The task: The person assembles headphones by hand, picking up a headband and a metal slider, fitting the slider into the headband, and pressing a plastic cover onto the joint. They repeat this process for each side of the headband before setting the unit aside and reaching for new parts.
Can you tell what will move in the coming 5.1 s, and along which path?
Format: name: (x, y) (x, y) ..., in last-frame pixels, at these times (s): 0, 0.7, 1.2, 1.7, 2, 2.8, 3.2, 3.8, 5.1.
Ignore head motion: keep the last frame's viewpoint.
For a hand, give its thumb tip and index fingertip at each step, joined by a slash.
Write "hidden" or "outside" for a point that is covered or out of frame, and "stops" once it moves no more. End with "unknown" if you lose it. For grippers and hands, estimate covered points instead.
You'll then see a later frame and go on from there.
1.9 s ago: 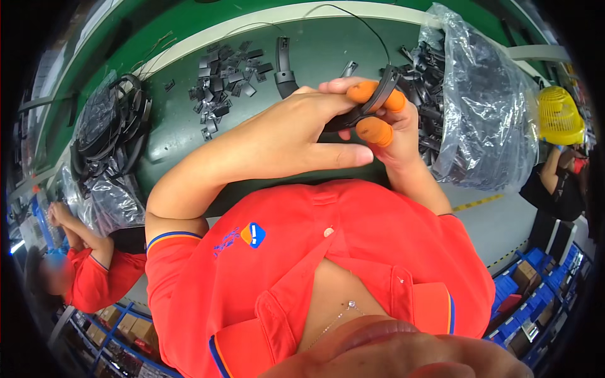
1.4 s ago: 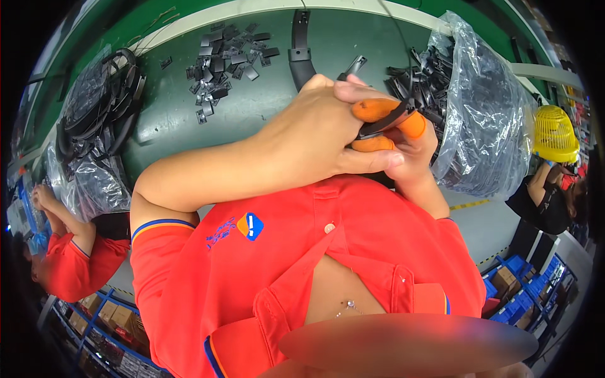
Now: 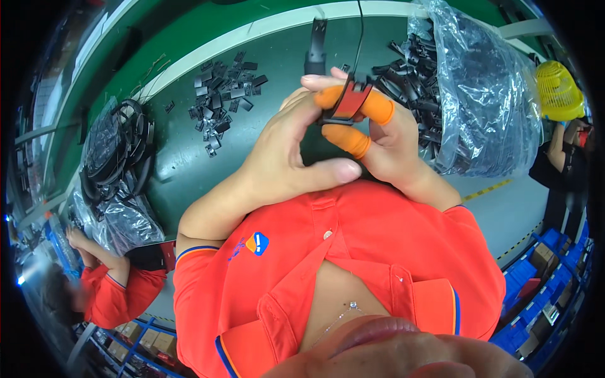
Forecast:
black padded headband with wire: (326, 113) (372, 132) (344, 131) (346, 141) (345, 129) (344, 115) (204, 3) (193, 11) hidden
black padded headband with wire: hidden hidden hidden hidden hidden hidden outside outside (172, 139)
left hand: (348, 155)/(347, 106) (371, 163)/(358, 108) (374, 175)/(353, 121) (373, 170)/(356, 122) (363, 169)/(352, 102) (258, 54)/(311, 56) (226, 5)/outside (242, 99)/(247, 81) (127, 106)/(157, 62)
right hand: (329, 132)/(322, 94) (338, 143)/(340, 114) (337, 152)/(341, 92) (329, 156)/(329, 123) (335, 137)/(332, 98) (435, 76)/(421, 43) outside outside (320, 125)/(323, 105)

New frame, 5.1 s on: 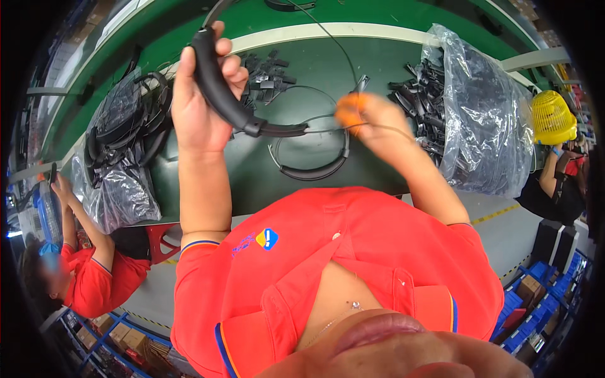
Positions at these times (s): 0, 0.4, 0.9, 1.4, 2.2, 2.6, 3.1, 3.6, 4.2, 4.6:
black padded headband with wire: (217, 94) (301, 101) (331, 104) (332, 114) (336, 121) (339, 110) (345, 101) (353, 101) (358, 103) (359, 106)
long black slider piece: (361, 87) (368, 82) (375, 88) (355, 83) (362, 89) (354, 88) (360, 92) (366, 92) (371, 94) (373, 97)
left hand: (183, 52)/(221, 25) (275, 48)/(311, 45) (311, 65)/(334, 66) (328, 69)/(347, 70) (331, 76)/(343, 83) (330, 72)/(344, 85) (345, 82)/(350, 103) (351, 80)/(359, 103) (359, 88)/(360, 104) (361, 94)/(365, 108)
right hand: (342, 122)/(346, 106) (372, 71)/(384, 64) (398, 82)/(391, 68) (366, 80)/(362, 63) (392, 73)/(381, 66) (401, 76)/(371, 71) (398, 81)/(368, 81) (403, 83)/(373, 83) (407, 86)/(377, 86) (410, 91)/(378, 90)

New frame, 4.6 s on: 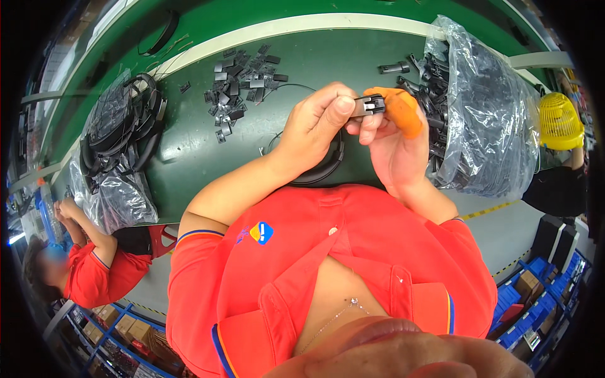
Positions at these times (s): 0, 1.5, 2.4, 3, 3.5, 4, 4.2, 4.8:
black padded headband with wire: (348, 118) (347, 118) (339, 136) (341, 154) (212, 103) (240, 85) (307, 87) (317, 95)
long black slider piece: (364, 107) (359, 110) (363, 120) (367, 127) (341, 93) (313, 61) (299, 47) (318, 62)
small black plastic cover: hidden hidden hidden hidden hidden hidden (363, 74) (329, 87)
left hand: (349, 106)/(356, 117) (363, 125)/(360, 112) (349, 144)/(360, 127) (355, 138)/(378, 134) (164, 87)/(199, 51) (201, 59)/(226, 29) (307, 81)/(312, 56) (333, 108)/(324, 69)
right hand: (406, 100)/(371, 98) (370, 96)/(362, 94) (381, 93)/(368, 96) (388, 93)/(373, 99) (334, 52)/(320, 48) (326, 75)/(324, 57) (373, 69)/(369, 55) (342, 95)/(346, 68)

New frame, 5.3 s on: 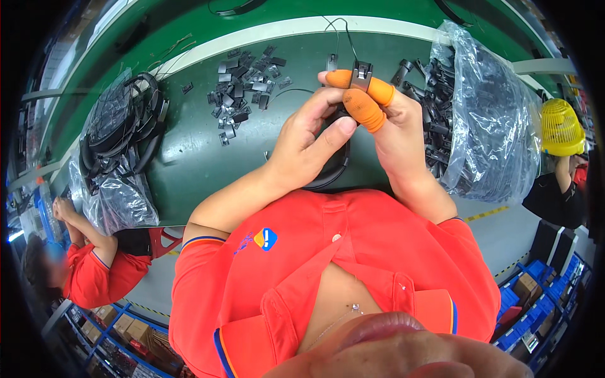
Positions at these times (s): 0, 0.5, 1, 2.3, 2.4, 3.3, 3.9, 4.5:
black padded headband with wire: (340, 112) (341, 112) (348, 137) (354, 132) (356, 133) (359, 131) outside hidden
long black slider piece: (358, 85) (358, 88) (372, 125) (364, 123) (365, 126) (412, 116) hidden hidden
left hand: (352, 122)/(356, 96) (349, 109)/(355, 95) (381, 167)/(371, 124) (367, 177)/(369, 124) (360, 184)/(371, 129) (373, 147)/(387, 123) outside (292, 167)/(272, 178)
right hand: (349, 99)/(336, 79) (341, 113)/(335, 77) (345, 155)/(345, 117) (340, 146)/(341, 113) (341, 146)/(344, 114) (396, 152)/(381, 118) (389, 110)/(395, 83) (375, 119)/(367, 100)

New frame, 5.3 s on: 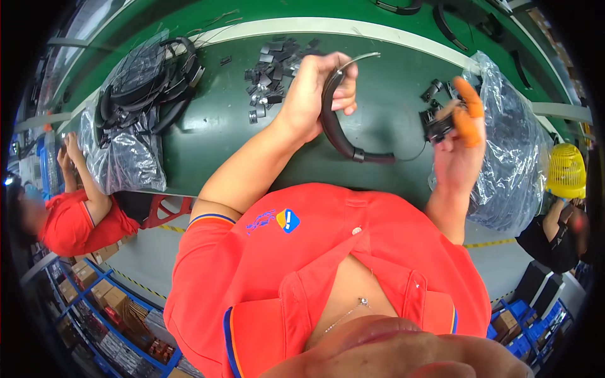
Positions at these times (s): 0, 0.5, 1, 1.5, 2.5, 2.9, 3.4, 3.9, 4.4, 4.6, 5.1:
black padded headband with wire: (333, 128) (366, 110) (369, 125) (364, 140) (364, 145) (374, 132) (383, 127) (378, 134) (380, 143) (361, 148) (216, 131)
long black slider piece: (441, 128) (394, 92) (393, 100) (396, 106) (394, 114) (380, 114) (391, 123) (398, 125) (398, 129) (383, 129) (370, 86)
left hand: (333, 59)/(354, 74) (354, 74)/(376, 77) (371, 82)/(386, 91) (370, 86)/(382, 103) (377, 98)/(376, 110) (363, 92)/(369, 103) (387, 124)/(383, 135) (389, 141)/(391, 123) (388, 148)/(403, 137) (365, 140)/(379, 139) (146, 84)/(146, 85)
right hand: (465, 109)/(462, 92) (414, 91)/(411, 80) (415, 96)/(402, 86) (420, 92)/(413, 78) (424, 111)/(418, 101) (433, 112)/(403, 102) (437, 115)/(399, 108) (415, 109)/(407, 105) (414, 106)/(404, 102) (402, 102)/(387, 97) (323, 78)/(328, 67)

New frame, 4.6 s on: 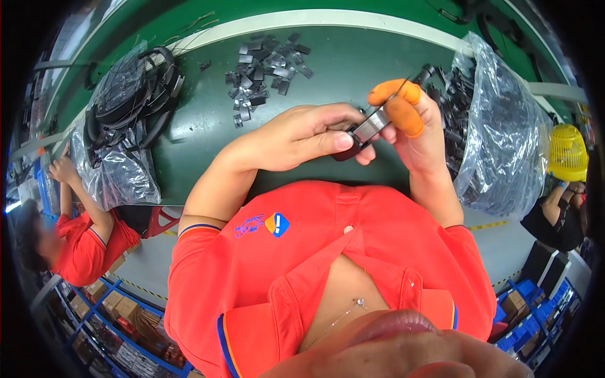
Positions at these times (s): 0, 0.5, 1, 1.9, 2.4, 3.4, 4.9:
black padded headband with wire: (347, 149) (187, 174) (331, 75) (358, 103) (362, 109) (377, 136) outside
long black slider piece: (372, 125) (352, 79) (324, 29) (383, 77) (386, 91) (394, 124) hidden
small black plastic cover: hidden (306, 70) (381, 89) hidden hidden hidden hidden
left hand: (350, 140)/(368, 136) (110, 117)/(106, 123) (328, 73)/(335, 42) (369, 116)/(372, 89) (364, 120)/(374, 100) (397, 174)/(394, 130) (288, 21)/outside
right hand: (391, 93)/(374, 89) (307, 72)/(311, 59) (384, 88)/(375, 74) (374, 94)/(362, 69) (373, 110)/(368, 80) (369, 149)/(371, 119) (444, 109)/(456, 93)

